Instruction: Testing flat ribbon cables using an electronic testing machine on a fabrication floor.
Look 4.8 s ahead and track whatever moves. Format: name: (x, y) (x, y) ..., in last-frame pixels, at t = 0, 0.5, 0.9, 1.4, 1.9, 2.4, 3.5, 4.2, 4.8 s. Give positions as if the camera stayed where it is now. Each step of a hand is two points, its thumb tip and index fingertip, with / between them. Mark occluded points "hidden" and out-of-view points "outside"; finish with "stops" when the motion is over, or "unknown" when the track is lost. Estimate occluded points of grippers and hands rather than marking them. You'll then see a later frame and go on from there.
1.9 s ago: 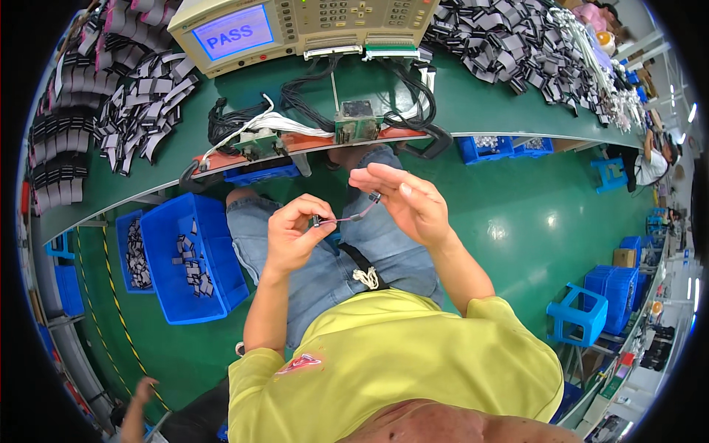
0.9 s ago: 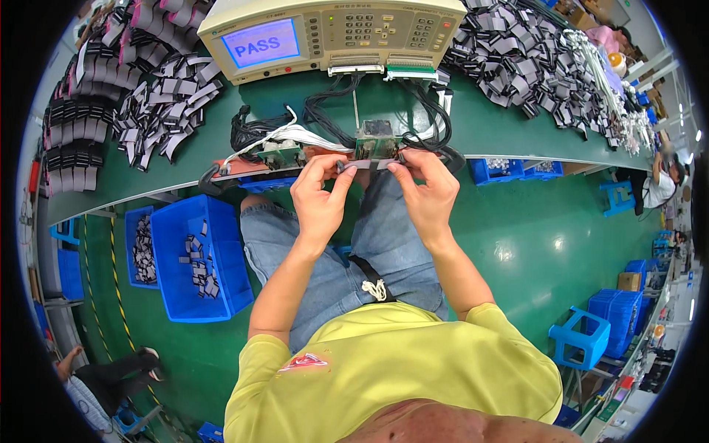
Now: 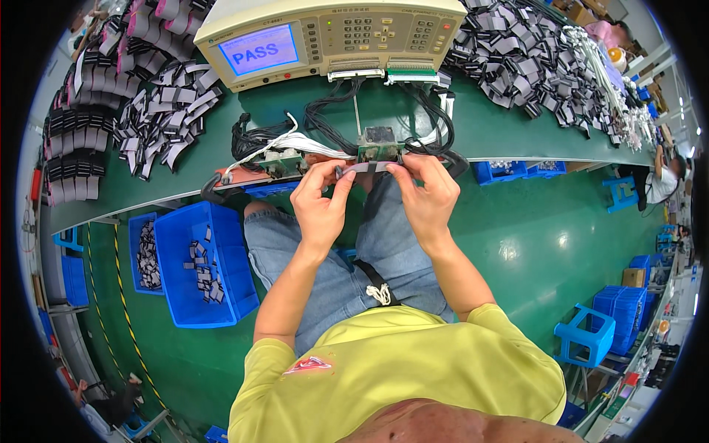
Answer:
gray ribbon cable with black connectors: (370, 167) (370, 168) (368, 166) (365, 190) (364, 178) (362, 176) (378, 176) (376, 177) (372, 172)
gray ribbon cable with black connectors: hidden hidden hidden hidden hidden hidden (203, 104) (223, 118) (221, 115)
left hand: (351, 175)/(342, 164) (350, 175)/(343, 163) (350, 175)/(341, 163) (362, 192)/(358, 177) (363, 174)/(357, 166) (360, 173)/(355, 164) (204, 109)/(197, 98) (220, 117)/(216, 111) (218, 115)/(215, 111)
right hand: (392, 166)/(406, 158) (392, 166)/(406, 159) (391, 159)/(406, 157) (359, 200)/(370, 183) (367, 168)/(374, 168) (366, 169)/(373, 167) (387, 193)/(396, 178) (383, 188)/(387, 171) (366, 181)/(385, 184)

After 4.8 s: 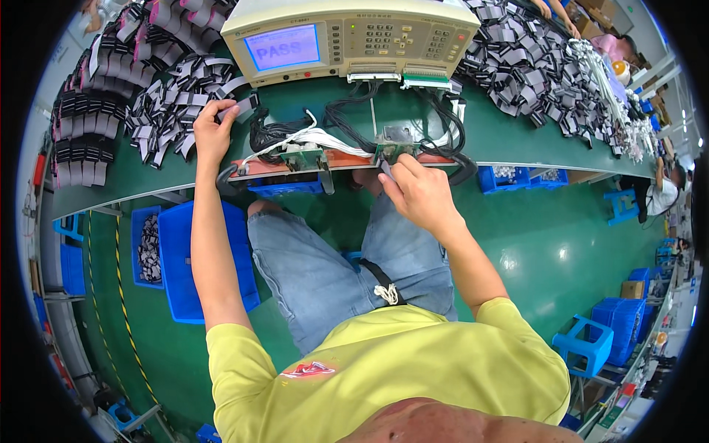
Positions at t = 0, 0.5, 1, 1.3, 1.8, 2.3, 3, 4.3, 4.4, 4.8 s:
gray ribbon cable with black connectors: (387, 171) (444, 204) (523, 107) hidden hidden hidden hidden hidden hidden hidden
gray ribbon cable with black connectors: (239, 109) (230, 115) (216, 113) (343, 194) (384, 211) (385, 182) (384, 166) stops
left hand: (236, 108)/(233, 104) (228, 115)/(227, 113) (213, 115)/(212, 116) (321, 191)/(314, 188) (363, 223)/(356, 198) (365, 191)/(358, 178) (363, 177)/(358, 159) (378, 174)/(371, 160) stops
right hand: (381, 179)/(399, 182) (450, 211)/(470, 220) (520, 114)/(532, 100) (407, 217)/(411, 183) (408, 213)/(407, 197) (406, 182)/(415, 172) (406, 164)/(420, 159) (382, 168)/(391, 167) stops

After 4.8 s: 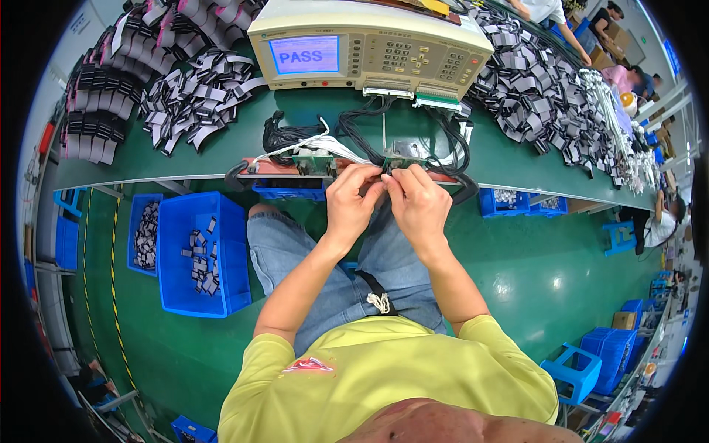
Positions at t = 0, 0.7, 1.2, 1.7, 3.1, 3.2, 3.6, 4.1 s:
left hand: (382, 182)/(378, 170) (352, 191)/(344, 184) (308, 238)/(302, 228) (290, 242)/(283, 236) (314, 212)/(312, 210) (313, 207)/(310, 205) (310, 198)/(307, 194) (343, 218)/(334, 204)
right hand: (387, 176)/(394, 179) (392, 188)/(404, 179) (395, 195)/(404, 188) (392, 199)/(409, 196) (388, 194)/(402, 195) (385, 193)/(399, 194) (391, 191)/(403, 188) (433, 224)/(446, 229)

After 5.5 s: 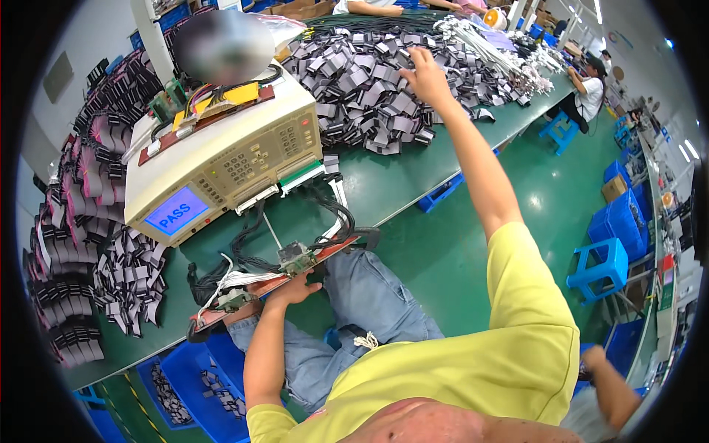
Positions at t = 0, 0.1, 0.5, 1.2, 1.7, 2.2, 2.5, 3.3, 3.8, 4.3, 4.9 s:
gray ribbon cable with black connectors: hidden hidden hidden hidden (154, 309) (327, 312) (316, 315) (320, 311) (317, 299) (308, 279) (315, 311)
left hand: (321, 289)/(311, 273) (316, 290)/(305, 273) (207, 350)/(215, 336) (137, 270)/(134, 270) (148, 309)/(162, 312) (309, 332)/(309, 321) (302, 327)/(294, 324) (308, 319)/(298, 316) (307, 311)/(297, 306) (296, 293)/(281, 287) (334, 313)/(326, 295)
right hand: (398, 70)/(406, 57) (391, 76)/(397, 56) (363, 175)/(367, 166) (363, 171)/(366, 172) (364, 209)/(363, 196) (333, 320)/(331, 309) (334, 314)/(334, 304) (344, 313)/(338, 300) (337, 297)/(333, 283) (329, 271)/(332, 260) (320, 313)/(312, 289)

